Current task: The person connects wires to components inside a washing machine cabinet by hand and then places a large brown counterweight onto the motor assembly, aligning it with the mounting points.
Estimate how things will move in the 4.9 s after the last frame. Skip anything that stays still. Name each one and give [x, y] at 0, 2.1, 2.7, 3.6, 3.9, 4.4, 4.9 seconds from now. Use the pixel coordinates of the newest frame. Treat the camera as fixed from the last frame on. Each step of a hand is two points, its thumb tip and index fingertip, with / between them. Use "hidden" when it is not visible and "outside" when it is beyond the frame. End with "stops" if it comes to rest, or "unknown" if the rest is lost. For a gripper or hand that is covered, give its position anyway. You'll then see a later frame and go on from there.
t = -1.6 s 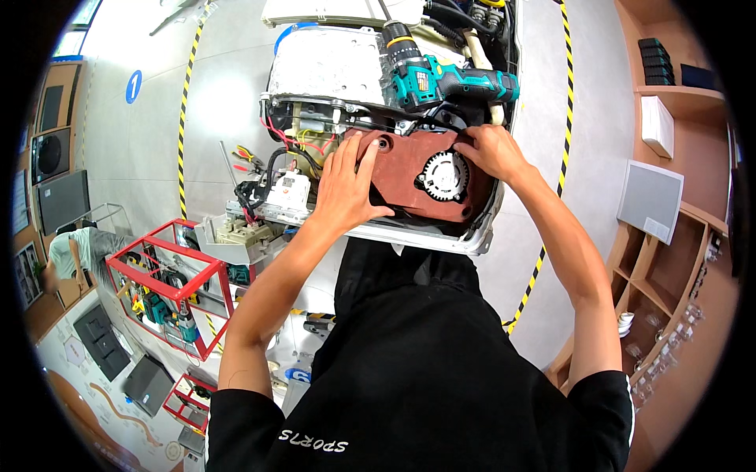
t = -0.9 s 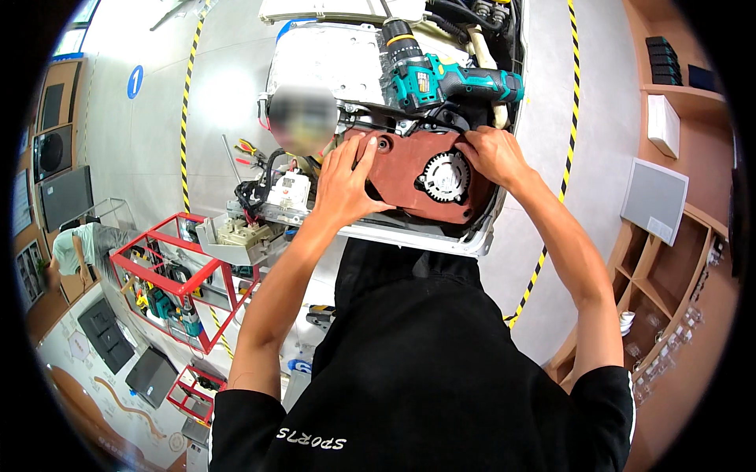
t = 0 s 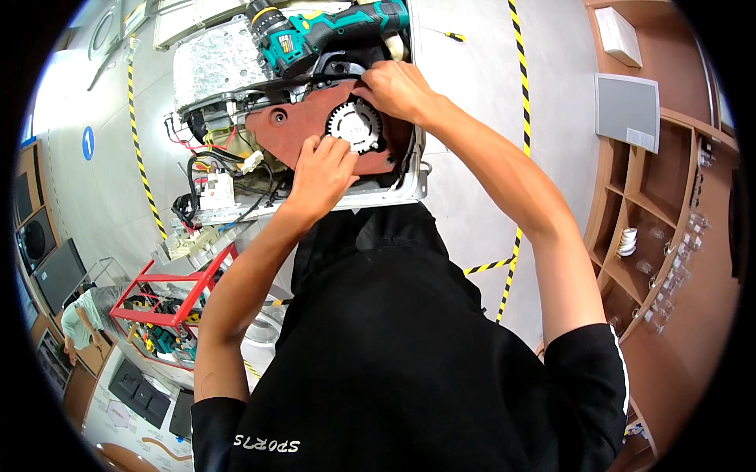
large brown counterweight: [321, 127] [323, 131] [309, 135] [326, 143] [322, 137] [316, 131] [317, 128]
left hand: [352, 179]/[355, 156] [279, 165]/[276, 150] [270, 145]/[273, 141] [270, 139]/[274, 138] [263, 134]/[267, 132] [264, 122]/[260, 123] [261, 129]/[256, 132]
right hand: [357, 92]/[373, 87] [333, 129]/[335, 100] [291, 118]/[297, 94] [292, 130]/[300, 105] [296, 133]/[316, 109] [296, 137]/[314, 114] [289, 148]/[309, 129]

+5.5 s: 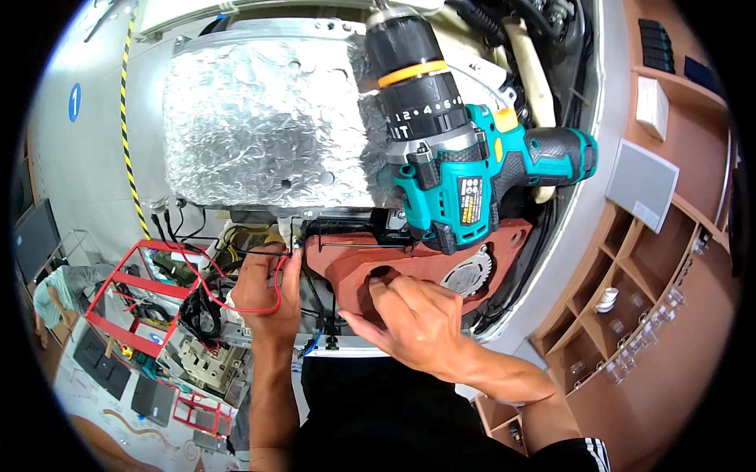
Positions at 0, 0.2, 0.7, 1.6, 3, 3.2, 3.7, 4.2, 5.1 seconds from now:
large brown counterweight: [416, 271] [413, 277] [420, 272] [426, 268] [423, 243] [431, 243] [427, 240] [434, 244] [420, 245]
white connector with blue wires: hidden hidden [298, 258] [302, 250] stops
white wiring harness connector: hidden hidden [293, 267] [298, 251] [293, 243] [302, 246] [301, 241] [298, 242] [293, 243]
left hand: [294, 257]/[280, 254] [290, 260]/[276, 260] [309, 268]/[290, 255] [307, 252]/[289, 236] [303, 246]/[292, 235] [311, 248]/[301, 233] [309, 242]/[298, 231] [313, 233]/[302, 225] [303, 245]/[292, 231]
right hand: [353, 312]/[374, 287] [352, 314]/[373, 293] [365, 310]/[385, 290] [430, 302]/[430, 289] [405, 302]/[430, 279] [406, 295]/[435, 284] [411, 290]/[437, 281] [416, 294]/[442, 281] [396, 296]/[425, 288]

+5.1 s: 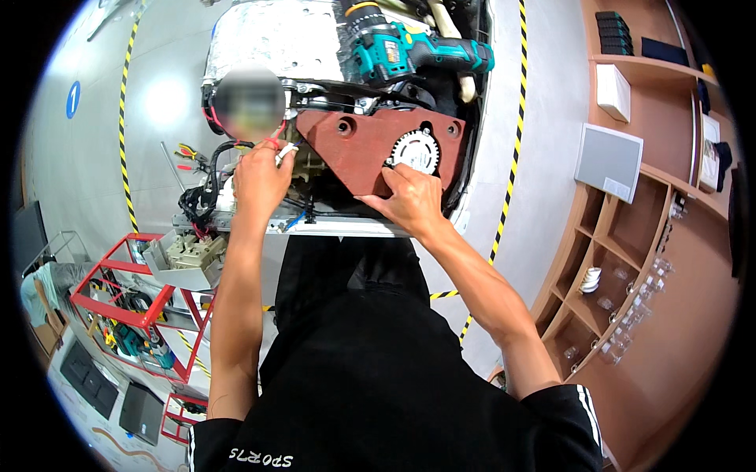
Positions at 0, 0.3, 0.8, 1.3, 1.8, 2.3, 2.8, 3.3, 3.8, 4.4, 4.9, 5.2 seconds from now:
large brown counterweight: [382, 147] [380, 146] [380, 149] [382, 146] [384, 147] [383, 148] [383, 153] [378, 154] [380, 153] [385, 156] [380, 179] [400, 231]
left hand: [290, 153]/[282, 147] [287, 152]/[280, 146] [289, 158]/[278, 146] [302, 165]/[301, 149] [302, 155]/[297, 142] [308, 167]/[298, 145] [369, 193]/[380, 163] [349, 191]/[354, 139] [349, 187]/[363, 137] [357, 201]/[370, 150] [358, 240]/[359, 181] [377, 281]/[377, 233]
right hand: [366, 198]/[390, 184] [362, 198]/[382, 170] [438, 181]/[439, 172] [373, 195]/[389, 179] [377, 195]/[393, 171] [387, 182]/[398, 169] [424, 120]/[437, 112] [421, 119]/[433, 112] [420, 117]/[432, 112] [425, 121]/[435, 116] [419, 122]/[428, 112] [445, 184]/[457, 174]

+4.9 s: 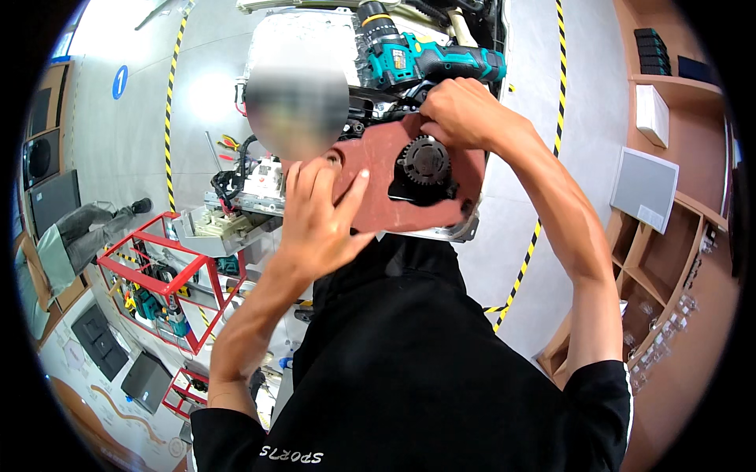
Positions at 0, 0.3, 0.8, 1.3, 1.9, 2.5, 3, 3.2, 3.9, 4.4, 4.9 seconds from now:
large brown counterweight: [387, 177] [403, 228] stops
white connector with blue wires: [314, 152] [314, 152] hidden hidden hidden [318, 155] [321, 158] [319, 157] [330, 151] [333, 145] [333, 143]
left hand: [364, 232]/[366, 176] [379, 275]/[381, 227] [386, 270]/[393, 229] [395, 267]/[397, 228] [328, 169]/[323, 156] [316, 162]/[310, 146] [315, 168]/[317, 155] [314, 164]/[317, 152] [323, 167]/[321, 152] [321, 169]/[321, 147] [325, 161]/[318, 135]
right hand: [431, 127]/[441, 119] [453, 188]/[465, 179] [457, 197]/[468, 191] [460, 197]/[466, 190] [459, 200]/[461, 190] [457, 200]/[458, 190] [455, 201]/[457, 189] [453, 199]/[453, 183] [418, 154]/[419, 143] [341, 156]/[349, 147] [336, 157]/[334, 136]

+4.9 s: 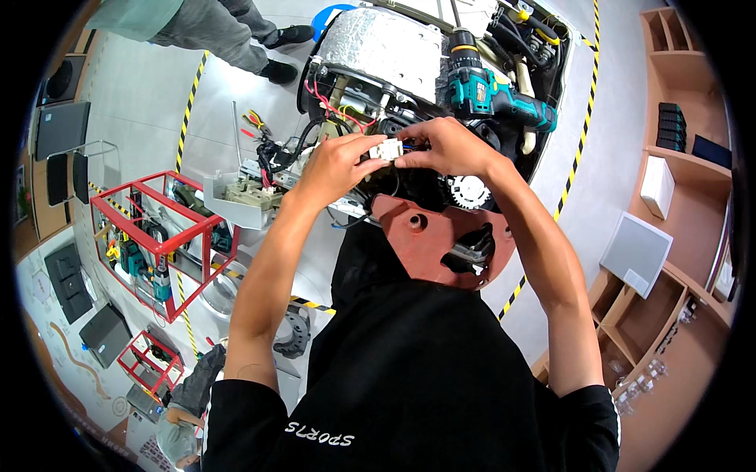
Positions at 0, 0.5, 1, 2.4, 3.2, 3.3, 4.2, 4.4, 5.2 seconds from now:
large brown counterweight: [444, 241] [444, 241] [444, 241] [443, 240] [447, 229] [450, 227] [462, 188] [457, 186] [453, 193]
white connector with blue wires: [395, 147] [393, 151] [440, 127] [525, 191] [537, 174] [536, 174] [509, 194] stops
white wiring harness connector: [380, 150] [380, 151] [368, 163] [372, 174] stops
left hand: [382, 163]/[383, 136] [377, 164]/[384, 140] [358, 173]/[366, 154] [463, 245]/[473, 202] [452, 217]/[454, 190] [454, 215]/[456, 187] [472, 173]/[473, 143] [470, 171]/[473, 143] [473, 176]/[477, 149]
right hand: [398, 162]/[397, 142] [401, 160]/[408, 150] [442, 144]/[452, 126] [508, 198]/[516, 182] [514, 180]/[510, 159] [512, 181]/[508, 158] [535, 219]/[521, 211] [535, 206]/[552, 188] [494, 172]/[507, 165]

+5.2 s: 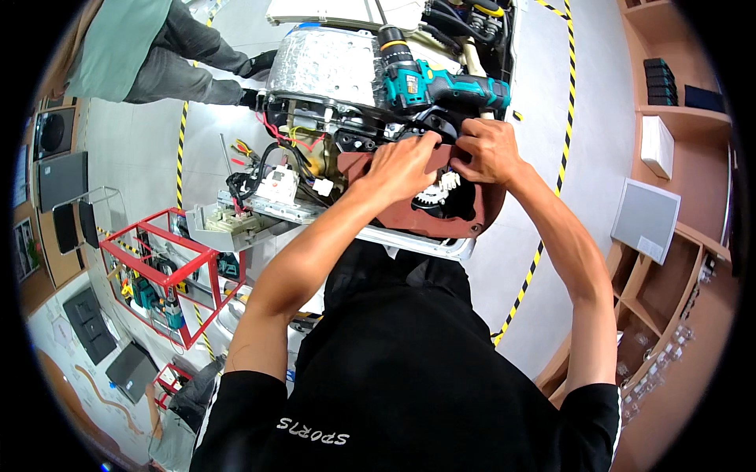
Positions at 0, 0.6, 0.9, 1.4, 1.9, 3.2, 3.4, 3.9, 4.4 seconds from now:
white connector with blue wires: [450, 181] [447, 177] [461, 190] [461, 200] [422, 198] [386, 170] [375, 181] [419, 140] [419, 140]
left hand: [434, 170]/[433, 141] [443, 188]/[443, 179] [452, 200]/[455, 192] [451, 204]/[454, 197] [417, 203]/[418, 194] [367, 169]/[371, 168] [360, 179]/[366, 179] [421, 223]/[431, 205] [407, 219]/[411, 216]
right hand: [455, 161]/[468, 151] [459, 160]/[467, 150] [457, 159]/[463, 149] [457, 164]/[463, 152] [455, 174]/[460, 160] [449, 154]/[451, 141] [450, 155]/[456, 143] [455, 153]/[459, 139] [445, 153]/[447, 141]

